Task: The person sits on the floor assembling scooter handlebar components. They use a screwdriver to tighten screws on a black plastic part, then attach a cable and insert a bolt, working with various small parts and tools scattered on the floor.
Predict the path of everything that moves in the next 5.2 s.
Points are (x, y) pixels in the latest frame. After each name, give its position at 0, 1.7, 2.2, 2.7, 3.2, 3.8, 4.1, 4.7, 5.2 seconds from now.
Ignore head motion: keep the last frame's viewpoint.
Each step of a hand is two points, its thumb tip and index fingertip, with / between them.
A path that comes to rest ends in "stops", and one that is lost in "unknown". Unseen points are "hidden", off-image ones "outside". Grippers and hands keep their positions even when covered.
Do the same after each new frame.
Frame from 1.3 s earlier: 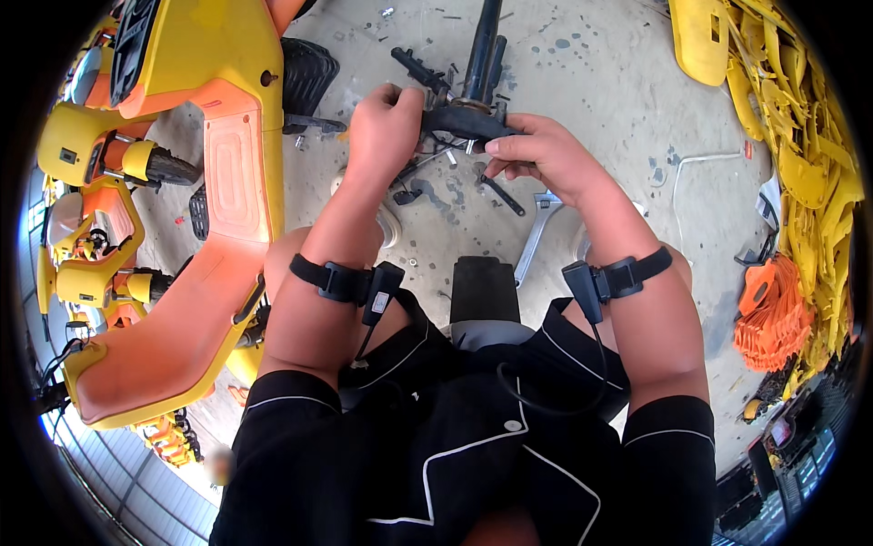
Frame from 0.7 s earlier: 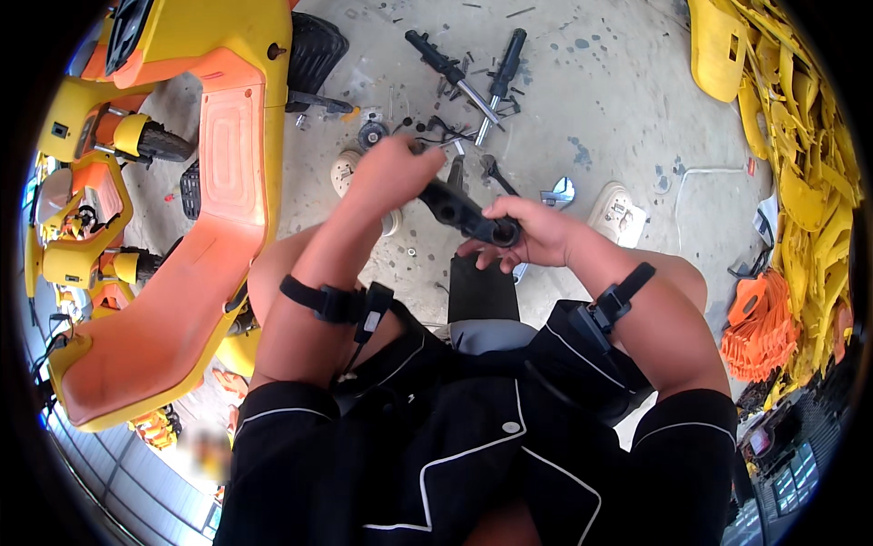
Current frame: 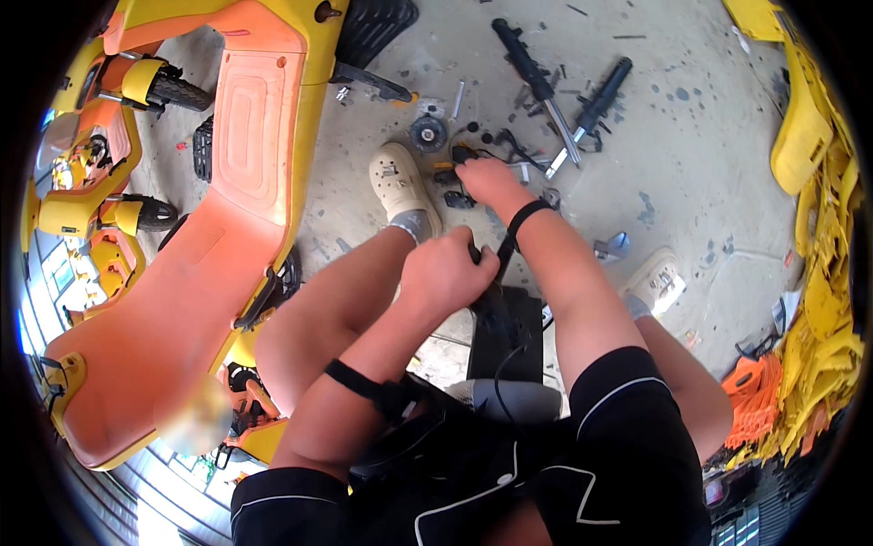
black fork yoke with steerer tube: (491, 303) (514, 286) (503, 303) (494, 296) (492, 298) (492, 292) (496, 296) (552, 250) (549, 253)
long black-handled screwdriver: hidden (732, 414) (672, 383) (636, 361) (650, 417) (661, 406) (602, 358) (677, 431) (599, 404)
left hand: (486, 250)/(462, 257) (499, 229)/(478, 230) (471, 235)/(477, 247) (457, 234)/(465, 242) (451, 237)/(461, 246) (453, 229)/(460, 239) (462, 228)/(468, 241) (495, 192)/(494, 198) (494, 200)/(496, 204)
right hand: (471, 179)/(466, 172) (759, 405)/(747, 386) (694, 367)/(669, 356) (629, 350)/(613, 340) (650, 407)/(633, 396) (659, 384)/(640, 385) (578, 344)/(573, 339) (757, 457)/(732, 454) (572, 395)/(589, 384)

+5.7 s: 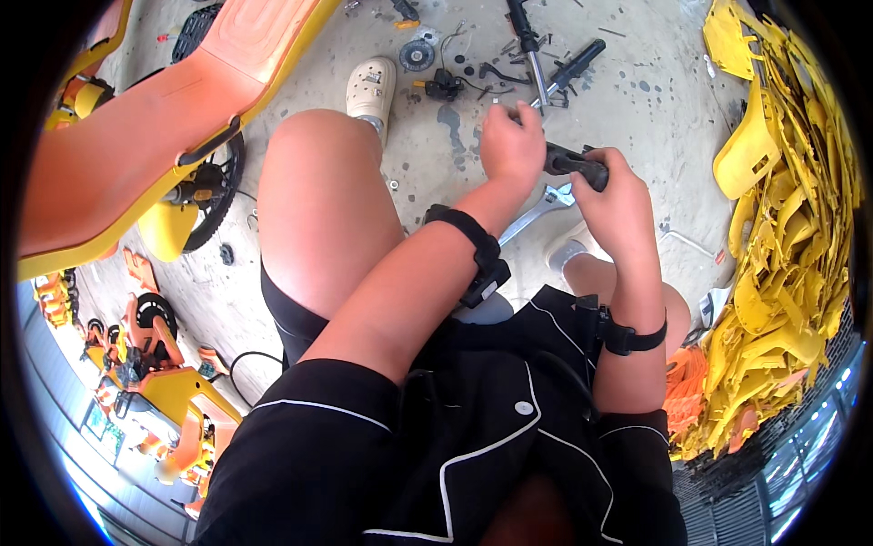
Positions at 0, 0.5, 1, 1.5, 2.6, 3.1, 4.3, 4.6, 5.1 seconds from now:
black fork yoke with steerer tube: (557, 158) (577, 203) (564, 215) (546, 206) (512, 199) (522, 203) (535, 187) (520, 119) (637, 127)
long black-handled screwdriver: (587, 169) (598, 203) (577, 223) hidden hidden hidden hidden (644, 283) (739, 174)
left hand: (523, 105)/(514, 122) (567, 157)/(551, 167) (561, 167)/(546, 173) (543, 158)/(531, 163) (493, 174)/(482, 196) (493, 184)/(485, 213) (507, 161)/(512, 186) (503, 104)/(498, 124) (564, 44)/(569, 86)
right hand: (578, 177)/(592, 163) (590, 229)/(599, 223) (568, 234)/(578, 231) (550, 231)/(557, 230) (536, 236)/(538, 227) (547, 238)/(547, 230) (556, 243)/(559, 234) (649, 314)/(651, 301) (728, 150)/(704, 137)

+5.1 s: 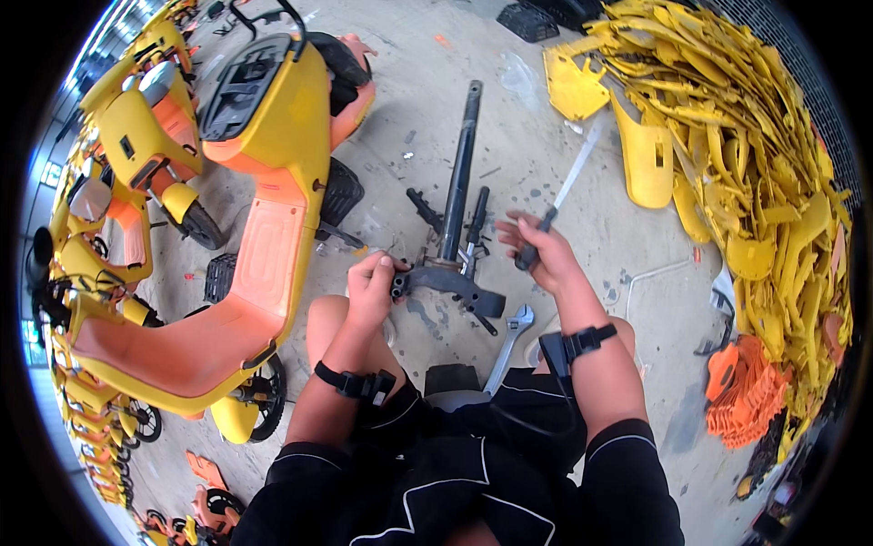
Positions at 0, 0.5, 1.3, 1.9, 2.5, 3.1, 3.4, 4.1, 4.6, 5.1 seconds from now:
black fork yoke with steerer tube: (449, 262) (468, 282) (470, 285) (470, 291) (462, 294) (456, 299) (459, 297) (469, 296) (496, 257) (534, 243)
long black-handled screwdriver: (548, 218) (545, 217) (512, 221) (514, 224) (494, 223) (486, 220) (489, 219) (507, 217) (517, 228) (546, 228)
left hand: (386, 255)/(404, 269) (427, 270)/(429, 275) (407, 265)/(422, 276) (411, 270)/(424, 280) (413, 271)/(420, 280) (406, 271)/(417, 283) (412, 269)/(419, 281) (411, 278)/(422, 291) (422, 247)/(426, 257) (428, 251)/(433, 258)
right hand: (523, 217)/(511, 223) (512, 219)/(506, 230) (489, 233)/(498, 234) (494, 234)/(501, 237) (485, 233)/(493, 242) (477, 232)/(486, 237) (480, 231)/(488, 235) (488, 232)/(497, 241) (503, 233)/(518, 233) (535, 227)/(551, 232)

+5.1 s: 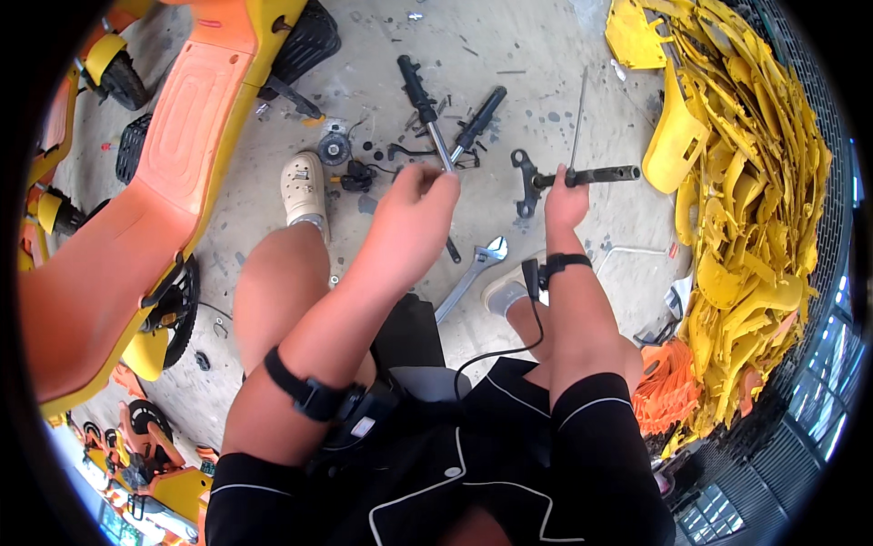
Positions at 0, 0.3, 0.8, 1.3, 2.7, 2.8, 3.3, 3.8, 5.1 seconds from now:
black fork yoke with steerer tube: (548, 180) (534, 167) (532, 167) (533, 167) (534, 168) (534, 169) (537, 171) (532, 164) (532, 165)
long black-handled screwdriver: (570, 171) (554, 166) (556, 171) (555, 169) (553, 172) (554, 173) (563, 180) (541, 168) (542, 172)
left hand: (452, 175)/(445, 180) (446, 227)/(434, 224) (461, 242)/(450, 238) (476, 251)/(469, 243) (481, 264)/(477, 256) (482, 263)/(477, 254) (486, 261)/(481, 252) (486, 265)/(480, 256) (485, 274)/(477, 265)
right hand: (560, 165)/(572, 176) (546, 161)/(555, 171) (545, 166)/(554, 174) (544, 169)/(556, 173) (540, 175)/(558, 176) (541, 177)/(562, 177) (545, 185)/(568, 183) (534, 175)/(550, 169) (536, 178)/(557, 167)

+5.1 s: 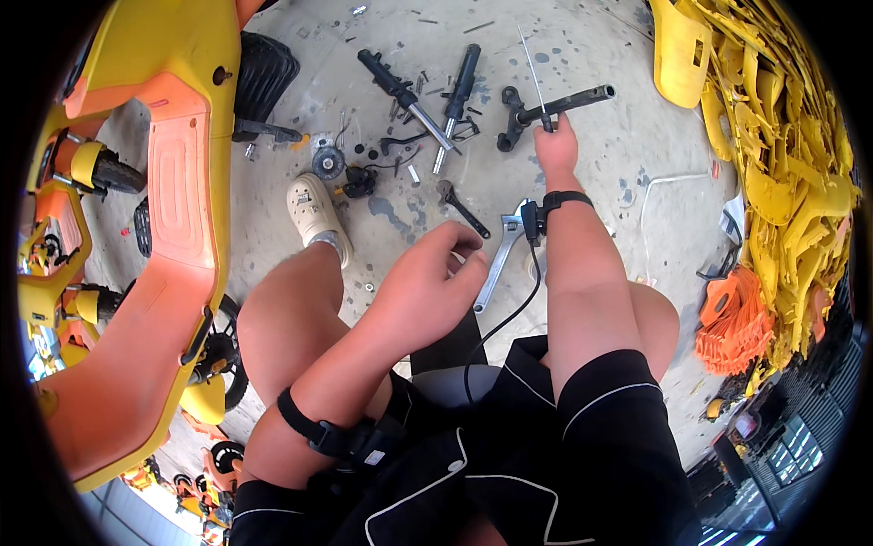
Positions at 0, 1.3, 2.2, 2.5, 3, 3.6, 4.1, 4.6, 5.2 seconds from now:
black fork yoke with steerer tube: (533, 115) (556, 119) stops
long black-handled screwdriver: (546, 119) (539, 135) (526, 204) (506, 203) (509, 195) (513, 183) (503, 203) (505, 190) (494, 187)
left hand: (480, 256)/(474, 246) (491, 250)/(483, 243) (469, 202)/(461, 177) (452, 187)/(437, 167) (491, 226)/(489, 203) (510, 240)/(510, 215) (517, 253)/(524, 241) (509, 247)/(511, 236) (520, 232)/(524, 215)
right hand: (540, 128)/(560, 110) (523, 144)/(526, 143) (508, 205)/(505, 211) (493, 200)/(491, 205) (491, 199)/(488, 205) (535, 205)/(536, 212) (506, 210)/(519, 218) (511, 206)/(524, 206) (471, 220)/(479, 218)

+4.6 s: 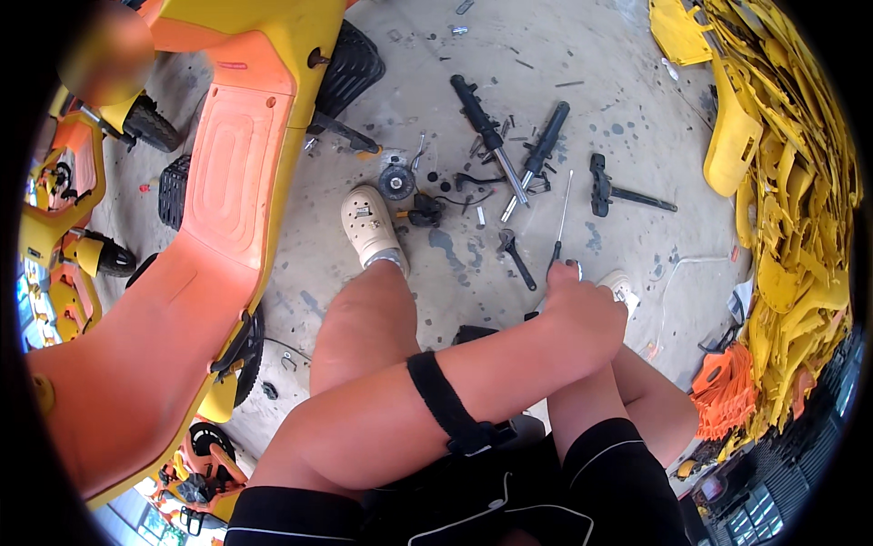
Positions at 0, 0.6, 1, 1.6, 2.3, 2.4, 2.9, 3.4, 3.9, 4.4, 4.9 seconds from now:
black handlebar switch with cable: (424, 203) (424, 203) (424, 203) (424, 203) (435, 199) (460, 192) (689, 216) (648, 181) (678, 191) (646, 140) (585, 91)
black handlebar switch with cable: (426, 217) (426, 217) (426, 217) (426, 217) (433, 219) (455, 215) (682, 254) (668, 230) (699, 230) (712, 237) (709, 250)
left hand: (600, 331)/(598, 319) (615, 323)/(618, 307) (608, 303)/(611, 287) (542, 278)/(540, 252) (536, 256)/(537, 235) (554, 237)/(552, 216) (692, 256)/(671, 194) (664, 181)/(649, 188) (684, 181)/(680, 188) (638, 131)/(666, 147) (575, 85)/(612, 95)
right hand: (559, 263)/(569, 265) (522, 271)/(528, 269) (487, 256)/(491, 253) (434, 234)/(456, 201) (453, 210)/(459, 201) (482, 203)/(486, 193) (689, 253)/(712, 234) (669, 239)/(689, 205) (684, 232)/(686, 214) (703, 238)/(701, 212) (713, 246)/(696, 217)

